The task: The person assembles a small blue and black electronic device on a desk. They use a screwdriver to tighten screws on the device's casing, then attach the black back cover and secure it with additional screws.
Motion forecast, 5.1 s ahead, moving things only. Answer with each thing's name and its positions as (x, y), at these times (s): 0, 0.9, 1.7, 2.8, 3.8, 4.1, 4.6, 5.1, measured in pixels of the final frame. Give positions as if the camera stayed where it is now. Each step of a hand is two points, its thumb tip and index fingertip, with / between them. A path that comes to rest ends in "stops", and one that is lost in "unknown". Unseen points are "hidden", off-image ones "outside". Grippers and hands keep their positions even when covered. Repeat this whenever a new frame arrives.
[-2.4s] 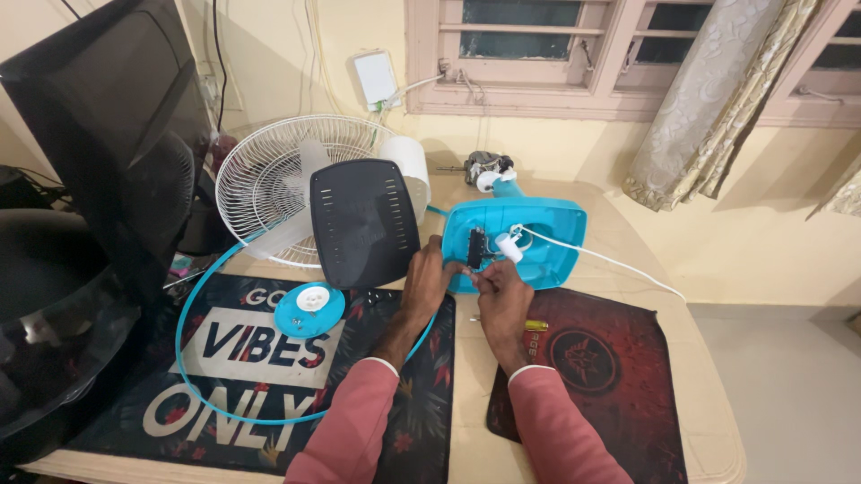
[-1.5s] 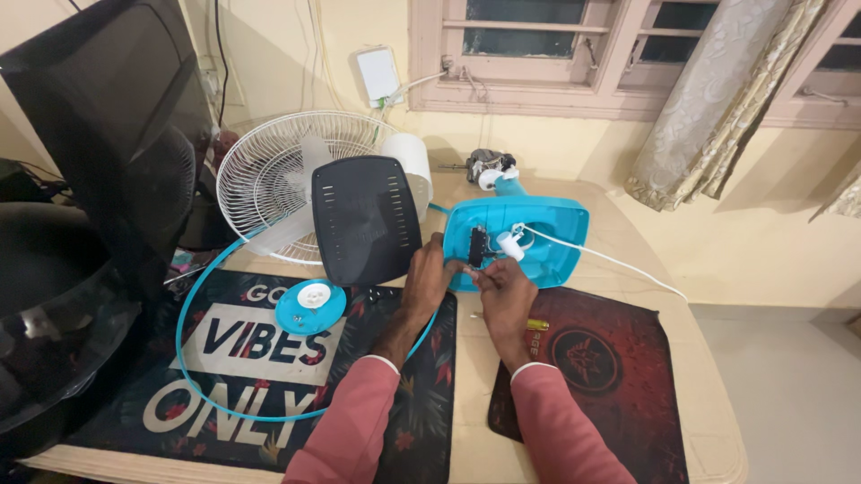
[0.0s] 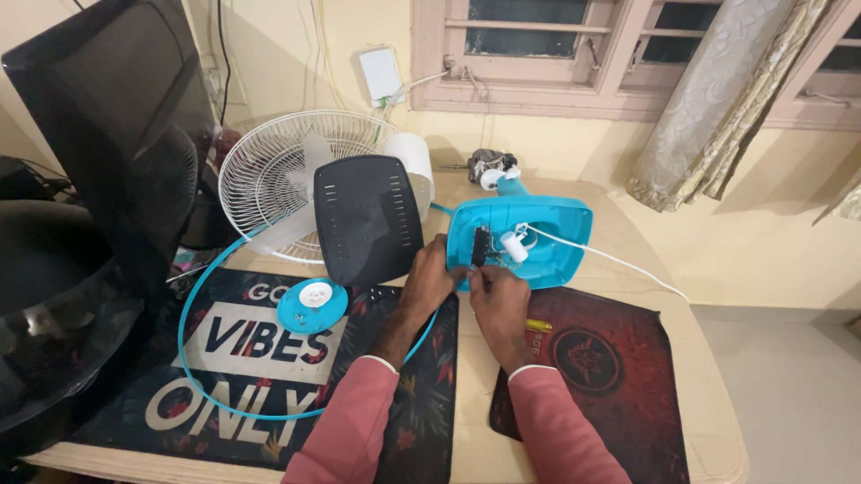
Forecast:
yellow-handled screwdriver: (534, 325) (534, 325) (534, 325) (487, 293) stops
right hand: (472, 269)/(477, 275) (480, 272)/(481, 272) (480, 270)/(484, 273) (489, 298)/(491, 306) (490, 292)/(500, 295) (489, 290)/(493, 298) (486, 280)/(493, 288) (487, 285)/(483, 291)

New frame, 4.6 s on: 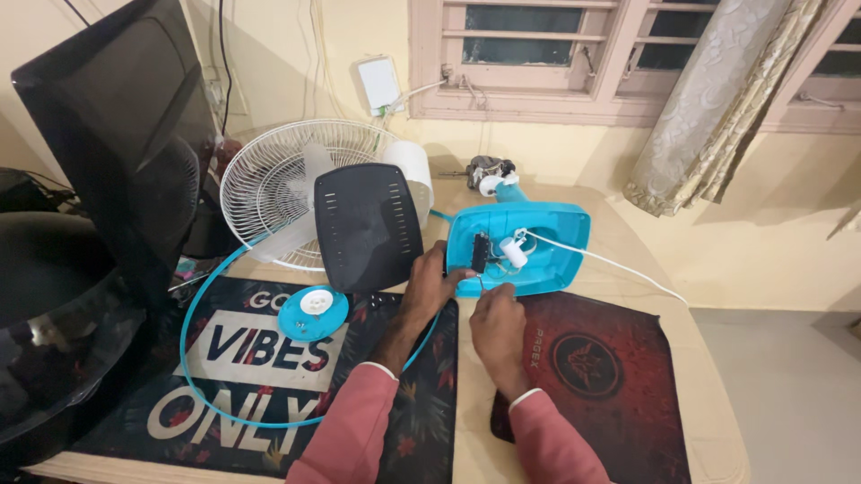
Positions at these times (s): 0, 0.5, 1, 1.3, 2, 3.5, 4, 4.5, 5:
right hand: (487, 285)/(494, 293) (487, 290)/(483, 296) (482, 292)/(492, 300) (484, 290)/(481, 298) (481, 303)/(489, 305) (488, 291)/(474, 299) (478, 300)/(488, 302) (492, 288)/(481, 300) (485, 292)/(492, 295)

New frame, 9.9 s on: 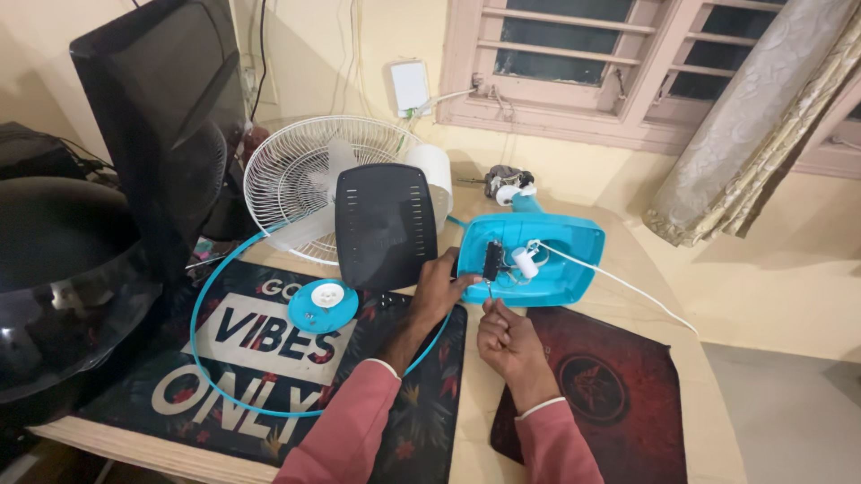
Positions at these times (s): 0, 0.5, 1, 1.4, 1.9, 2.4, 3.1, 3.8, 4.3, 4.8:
right hand: (499, 299)/(492, 303) (484, 309)/(495, 310) (489, 301)/(494, 309) stops

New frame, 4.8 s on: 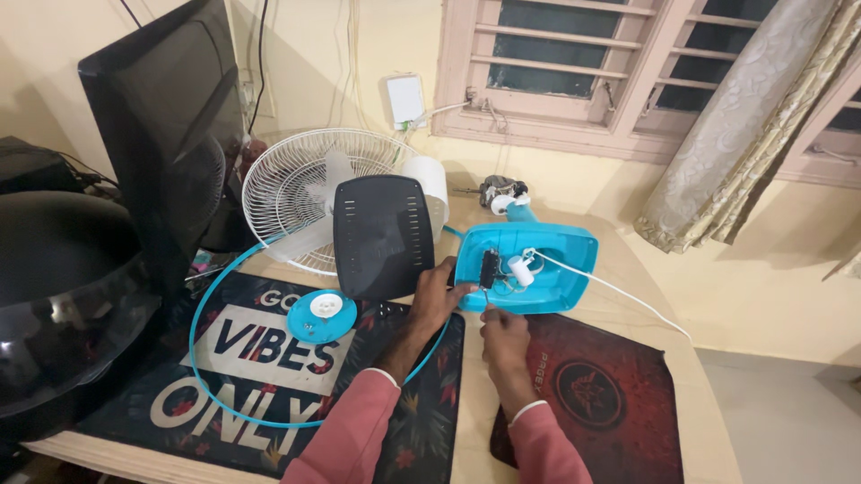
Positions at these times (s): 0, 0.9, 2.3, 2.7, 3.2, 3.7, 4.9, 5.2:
yellow-handled screwdriver: (487, 305) (510, 291) (505, 283) (500, 274) (496, 268) (504, 271) stops
left hand: (477, 286)/(465, 265) (478, 277)/(463, 271) (490, 261)/(472, 233) stops
right hand: (490, 308)/(484, 319) (513, 299)/(498, 301) (499, 278)/(503, 275) (497, 274)/(502, 282) (494, 272)/(497, 282) (495, 273)/(493, 279) (500, 266)/(495, 275) (504, 268)/(499, 272)

